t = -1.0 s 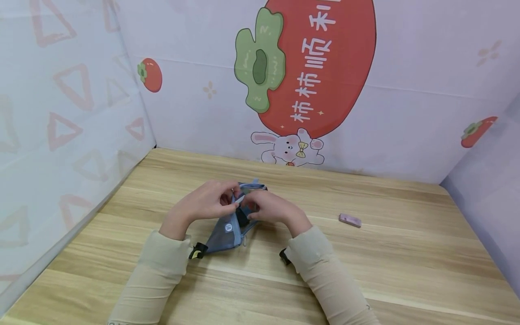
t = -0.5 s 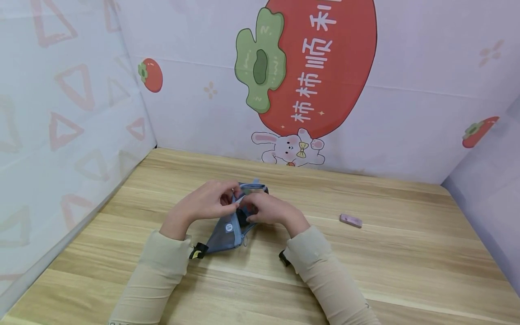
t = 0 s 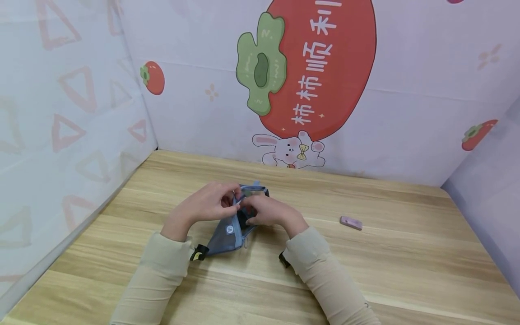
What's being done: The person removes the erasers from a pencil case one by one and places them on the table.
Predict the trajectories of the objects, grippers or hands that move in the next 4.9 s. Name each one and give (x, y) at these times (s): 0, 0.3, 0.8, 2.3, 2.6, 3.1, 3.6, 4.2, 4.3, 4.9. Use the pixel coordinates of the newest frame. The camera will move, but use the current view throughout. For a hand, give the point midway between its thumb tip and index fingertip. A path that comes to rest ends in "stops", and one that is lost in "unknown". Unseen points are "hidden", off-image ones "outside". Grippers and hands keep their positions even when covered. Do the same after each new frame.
black eraser: (242, 220) (242, 220) (243, 219) (243, 219) (243, 219) (245, 219) (248, 217) (254, 217) (255, 217) (262, 216)
right hand: (242, 218) (241, 218) (241, 218) (243, 218) (243, 219) (246, 218) (249, 218) (253, 218) (254, 218) (261, 219)

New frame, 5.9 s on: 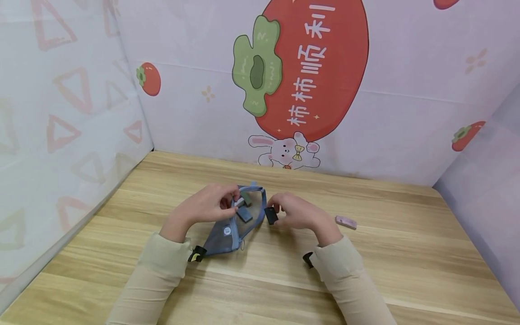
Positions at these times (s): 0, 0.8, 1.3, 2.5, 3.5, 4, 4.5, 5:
black eraser: (271, 215) (280, 218) (288, 217) (315, 217) (334, 215) (342, 214) (349, 214) (356, 215)
right hand: (271, 219) (281, 222) (291, 221) (317, 220) (336, 219) (343, 218) (350, 219) (357, 219)

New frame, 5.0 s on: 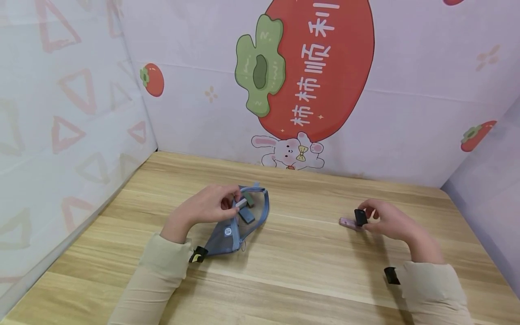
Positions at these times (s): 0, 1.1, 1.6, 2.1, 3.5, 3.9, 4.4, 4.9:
black eraser: (361, 217) (368, 222) (367, 222) stops
right hand: (362, 222) (371, 226) (369, 227) (369, 227) (354, 212) (343, 211) (329, 208) (316, 208)

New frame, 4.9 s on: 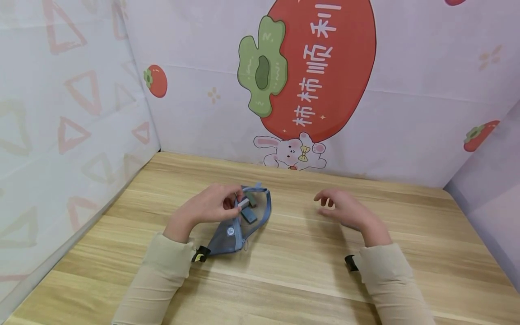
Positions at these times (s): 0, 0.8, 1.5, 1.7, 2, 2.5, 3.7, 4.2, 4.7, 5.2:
right hand: (318, 208) (297, 208) (283, 210) (279, 212) (273, 213) (265, 215) (248, 218) (245, 218) (246, 219) (248, 221)

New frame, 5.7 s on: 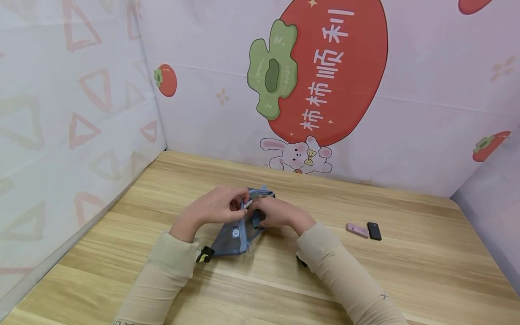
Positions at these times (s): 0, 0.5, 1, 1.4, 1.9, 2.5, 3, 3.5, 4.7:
blue eraser: (256, 219) (256, 220) (257, 220) (257, 219) (258, 219) (260, 219) (263, 219) (268, 221) (278, 221)
right hand: (253, 223) (254, 222) (254, 222) (253, 222) (255, 222) (257, 222) (261, 223) (265, 224) (275, 226)

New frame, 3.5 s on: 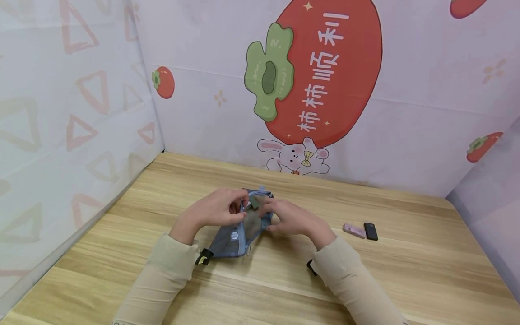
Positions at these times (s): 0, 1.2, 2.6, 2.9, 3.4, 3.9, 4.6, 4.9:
blue eraser: (266, 221) (275, 221) (294, 222) (301, 222) (308, 223) (315, 225) (325, 229) (330, 231)
right hand: (263, 225) (273, 226) (292, 227) (300, 227) (307, 229) (314, 231) (325, 235) (331, 236)

